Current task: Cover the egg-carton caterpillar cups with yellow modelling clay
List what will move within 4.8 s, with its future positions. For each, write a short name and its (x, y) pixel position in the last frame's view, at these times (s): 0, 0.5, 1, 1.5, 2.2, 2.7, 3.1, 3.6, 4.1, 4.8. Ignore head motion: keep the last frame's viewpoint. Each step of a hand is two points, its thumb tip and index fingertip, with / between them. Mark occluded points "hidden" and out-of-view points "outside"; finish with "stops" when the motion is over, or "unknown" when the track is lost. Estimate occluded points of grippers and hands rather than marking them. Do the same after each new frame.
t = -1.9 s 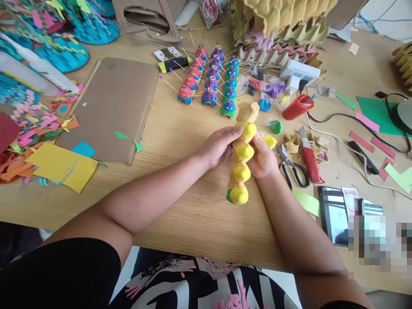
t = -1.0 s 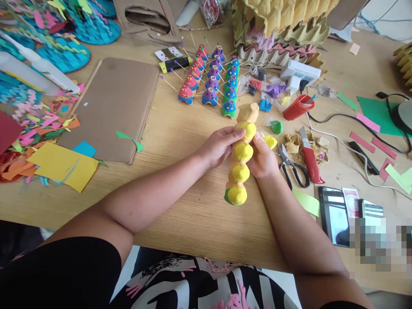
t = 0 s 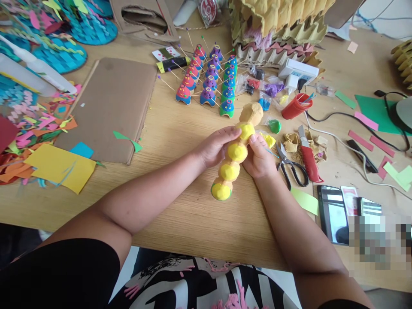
egg-carton caterpillar with yellow clay: (238, 152) (237, 154) (237, 154) (239, 159) (237, 160) (238, 157) (239, 155) (226, 152) stops
thin blue sculpting tool: (270, 152) (271, 151) hidden hidden hidden hidden hidden (269, 147) (267, 148) (260, 142)
left hand: (243, 124)/(244, 135) (241, 119)/(244, 132) (242, 125)/(242, 136) (249, 132)/(243, 143) (246, 131)/(240, 143) (245, 125)/(244, 136) (244, 125)/(246, 136) (235, 117)/(239, 131) (231, 114)/(238, 129) (232, 113)/(235, 131)
right hand: (251, 134)/(249, 140) (252, 134)/(247, 140) (253, 133)/(245, 138) (254, 132)/(246, 137) (253, 133)/(244, 139) (256, 130)/(241, 135) (254, 129)/(243, 132) (266, 123)/(251, 135) (254, 129)/(253, 137) (244, 133)/(249, 140)

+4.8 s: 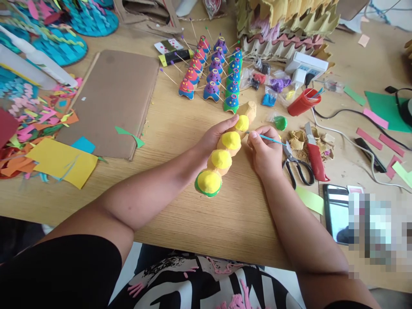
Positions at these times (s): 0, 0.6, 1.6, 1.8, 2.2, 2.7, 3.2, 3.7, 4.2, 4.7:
egg-carton caterpillar with yellow clay: (228, 149) (229, 151) (232, 149) (231, 149) (232, 150) (232, 150) (234, 151) stops
left hand: (237, 109)/(240, 127) (242, 115)/(244, 129) (241, 114)/(244, 125) (240, 114)/(244, 126) (233, 111)/(242, 124) (239, 114)/(244, 122) (242, 114)/(244, 125) (242, 114)/(243, 124) (245, 120)/(247, 128) (247, 119)/(245, 127)

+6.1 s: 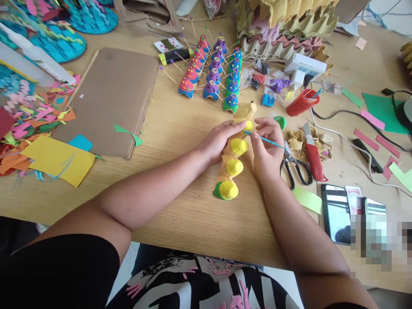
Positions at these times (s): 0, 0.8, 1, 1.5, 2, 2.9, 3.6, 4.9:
egg-carton caterpillar with yellow clay: (237, 150) (239, 149) (239, 150) (237, 152) (238, 151) (241, 150) (249, 151) (248, 151)
thin blue sculpting tool: (264, 140) (263, 140) (263, 140) (265, 140) (269, 139) (272, 146) hidden hidden
left hand: (249, 116)/(248, 125) (242, 116)/(244, 122) (242, 116)/(245, 122) (249, 119)/(249, 124) (249, 117)/(249, 124) (245, 115)/(250, 130) (249, 120)/(252, 131) (253, 122)/(253, 132)
right hand: (252, 133)/(254, 139) (250, 133)/(255, 139) (251, 133)/(255, 139) (253, 132)/(255, 137) (258, 130)/(258, 137) (261, 126)/(252, 138) stops

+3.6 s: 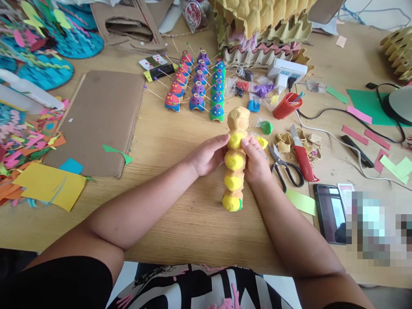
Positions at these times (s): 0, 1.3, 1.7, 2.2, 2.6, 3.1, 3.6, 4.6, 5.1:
egg-carton caterpillar with yellow clay: (235, 160) (234, 160) (231, 159) stops
left hand: (231, 131)/(236, 140) (233, 133)/(237, 141) (235, 133)/(236, 142) (231, 127)/(237, 139) (225, 122)/(234, 135) (229, 128)/(230, 138) (227, 130)/(230, 137) (227, 129)/(235, 133) (224, 128)/(229, 132)
right hand: (242, 136)/(241, 144) (243, 133)/(237, 139) (240, 134)/(238, 142) (239, 132)/(235, 139) (241, 129)/(232, 136) (240, 131)/(232, 139) (236, 137)/(233, 143) (239, 135)/(234, 141) (238, 137)/(237, 143)

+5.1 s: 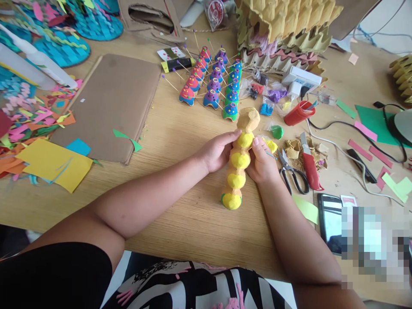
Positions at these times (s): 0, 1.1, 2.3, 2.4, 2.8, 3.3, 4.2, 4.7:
left hand: (239, 127)/(243, 131) (243, 130)/(245, 136) (242, 130)/(245, 137) (242, 129)/(244, 137) (242, 130)/(242, 138) (242, 129)/(244, 138) (247, 127)/(250, 138) (247, 127)/(249, 140)

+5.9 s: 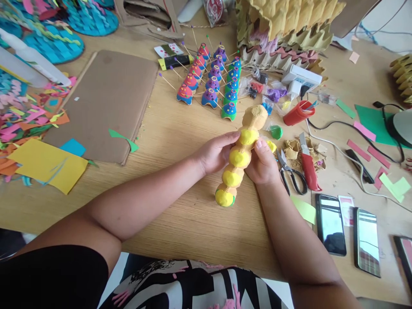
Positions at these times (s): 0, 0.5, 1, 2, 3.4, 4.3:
left hand: (242, 128)/(245, 136) (242, 125)/(248, 136) (245, 127)/(248, 137) (242, 126)/(246, 136) (248, 124)/(237, 140) (244, 127)/(239, 142)
right hand: (258, 139)/(250, 142) (247, 142)/(248, 147) (249, 142)/(249, 148) (256, 139)/(248, 143) (240, 144)/(246, 132) (240, 143)/(245, 133)

